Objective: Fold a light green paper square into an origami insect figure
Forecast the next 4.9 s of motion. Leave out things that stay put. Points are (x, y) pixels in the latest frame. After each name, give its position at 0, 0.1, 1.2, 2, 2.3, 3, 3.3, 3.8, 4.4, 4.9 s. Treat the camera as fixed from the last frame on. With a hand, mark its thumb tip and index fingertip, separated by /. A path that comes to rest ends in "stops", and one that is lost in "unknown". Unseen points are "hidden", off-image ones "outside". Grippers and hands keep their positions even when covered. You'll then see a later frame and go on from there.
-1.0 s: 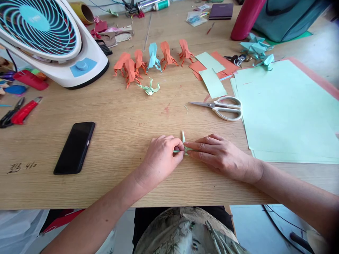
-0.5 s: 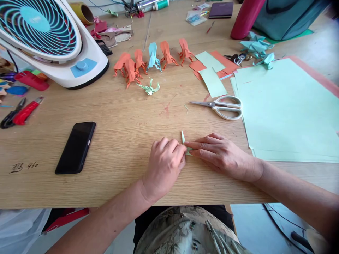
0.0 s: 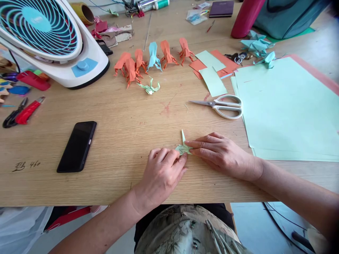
left hand: (186, 166)/(187, 156) (185, 169)/(187, 156) (181, 189)/(183, 163) (166, 170)/(167, 156) (163, 168)/(166, 161) (170, 167)/(176, 156) (182, 159)/(185, 152) (175, 163)/(182, 152) (167, 169)/(172, 156) (178, 150)/(176, 152)
right hand: (201, 155)/(192, 154) (201, 156)/(192, 154) (200, 157)/(187, 152) (194, 163)/(186, 155) (194, 163)/(186, 155) (193, 161)/(185, 153) (193, 163)/(185, 151) (195, 163)/(185, 151) (195, 162)/(185, 152) (193, 159)/(183, 150)

